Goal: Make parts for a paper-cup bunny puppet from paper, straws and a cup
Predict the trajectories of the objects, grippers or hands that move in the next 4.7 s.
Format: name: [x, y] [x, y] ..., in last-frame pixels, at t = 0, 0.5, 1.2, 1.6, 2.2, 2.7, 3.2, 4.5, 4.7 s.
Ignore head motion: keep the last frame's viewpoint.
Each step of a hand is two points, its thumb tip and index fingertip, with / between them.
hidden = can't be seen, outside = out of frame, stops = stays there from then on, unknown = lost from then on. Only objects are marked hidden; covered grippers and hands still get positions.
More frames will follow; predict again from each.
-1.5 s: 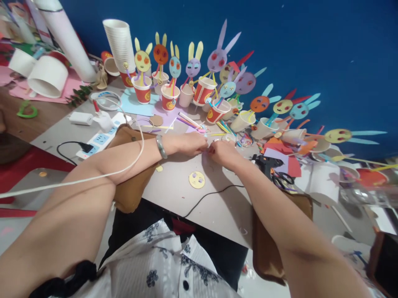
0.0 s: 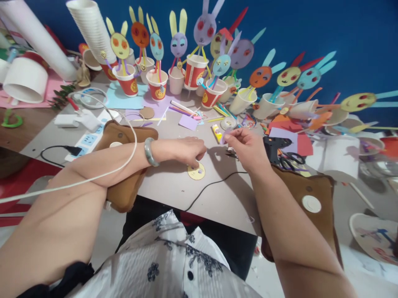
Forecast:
round yellow paper bunny face: [197, 171] [214, 164] [219, 160] [222, 154] [218, 155] [216, 156] stops
purple paper bunny ear: [226, 136] [240, 127] [235, 133] [240, 130] [228, 134] [224, 137] [219, 142] stops
left hand: [195, 165]/[197, 161] [208, 156]/[210, 155] [219, 153]/[217, 148] [223, 152]/[220, 150] [219, 150]/[214, 145] [215, 153]/[211, 142] [214, 156]/[213, 140] [212, 155]/[216, 143] [212, 152]/[215, 142]
right hand: [223, 135]/[226, 138] [233, 128]/[236, 132] [229, 134]/[231, 137] [234, 132]/[237, 135] [227, 135]/[229, 138] [223, 139]/[226, 141] [219, 142]/[221, 144] [216, 144]/[222, 144] [217, 143]/[224, 143]

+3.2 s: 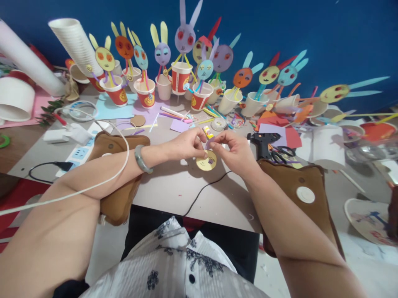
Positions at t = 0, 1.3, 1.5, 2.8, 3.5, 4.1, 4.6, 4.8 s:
round yellow paper bunny face: [206, 160] [208, 160] [208, 158] [208, 155] [209, 154] [209, 149] [196, 123] [195, 122]
purple paper bunny ear: [210, 143] [209, 142] [210, 140] [211, 139] [209, 137] [207, 132] [190, 103] [191, 103]
left hand: [207, 157]/[205, 142] [205, 157]/[207, 144] [204, 153]/[206, 143] [202, 150]/[205, 141] [208, 148]/[205, 150] [214, 146]/[206, 145] [196, 115]/[191, 119] [195, 115]/[192, 118]
right hand: [210, 143]/[212, 145] [207, 146]/[213, 144] [208, 145]/[215, 143] [209, 142]/[215, 142] [209, 142]/[214, 140] [208, 143]/[212, 145] [205, 146]/[204, 146] [198, 146]/[198, 146]

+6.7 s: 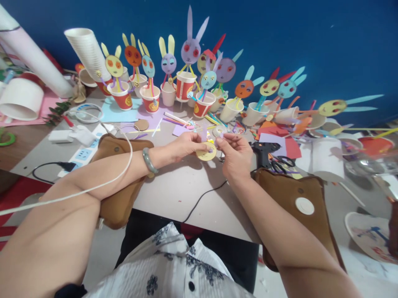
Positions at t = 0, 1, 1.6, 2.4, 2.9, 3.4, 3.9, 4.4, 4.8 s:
purple paper bunny ear: [221, 137] [216, 136] [215, 136] [217, 138] [215, 142] [216, 138] [214, 140] stops
right hand: [216, 137]/[225, 136] [215, 137]/[222, 136] [209, 143]/[222, 135] [213, 140]/[223, 134] [218, 138]/[225, 134] [221, 134]/[221, 130] [211, 140]/[213, 145] stops

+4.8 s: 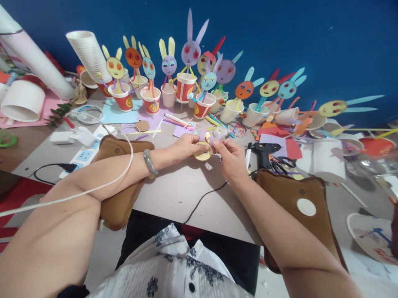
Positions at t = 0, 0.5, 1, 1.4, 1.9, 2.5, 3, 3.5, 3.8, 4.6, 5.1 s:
right hand: [213, 140]/[212, 146] [208, 144]/[213, 145] [207, 145]/[212, 147] [205, 146]/[211, 148] stops

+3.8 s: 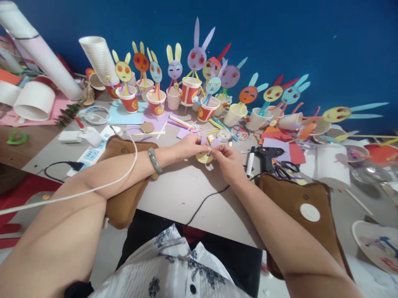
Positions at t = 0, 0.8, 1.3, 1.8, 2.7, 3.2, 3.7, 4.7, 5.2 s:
round yellow paper bunny face: [205, 154] [203, 154] [204, 154] [203, 154] [203, 154] [203, 154] [203, 154] [203, 154] [196, 169]
purple paper bunny ear: [203, 139] [203, 138] [203, 138] [203, 138] [203, 139] [203, 138] [203, 138] [203, 138] [192, 152]
purple paper bunny ear: [216, 142] [215, 142] [215, 142] [215, 142] [215, 143] [216, 142] [215, 142] [215, 143] [204, 154]
left hand: [211, 149]/[208, 150] [210, 149]/[207, 150] [211, 149]/[208, 151] [211, 149]/[206, 151] [210, 150]/[208, 151] [210, 141]/[207, 146] [209, 149]/[207, 149] [211, 150]/[208, 149] [187, 118]/[189, 117]
right hand: [208, 149]/[213, 152] [207, 149]/[212, 153] [207, 148]/[212, 153] [207, 149]/[213, 153] [207, 149]/[213, 153] [209, 150]/[214, 152] [207, 149]/[212, 153] [208, 150]/[213, 153] [200, 162]/[206, 164]

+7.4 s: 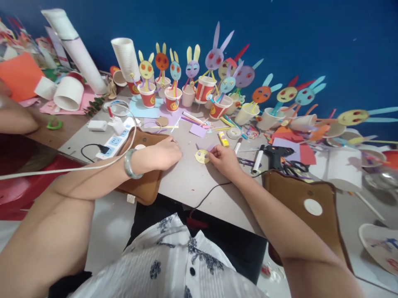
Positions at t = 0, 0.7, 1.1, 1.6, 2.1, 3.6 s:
round yellow paper bunny face: [202, 156] [204, 152] [204, 152] [204, 152] [204, 152] [208, 151]
right hand: [208, 154]/[212, 158] [213, 158]/[212, 157] [205, 177]/[201, 174] [170, 177]/[172, 158] [162, 178]/[167, 158] [214, 173]/[211, 171]

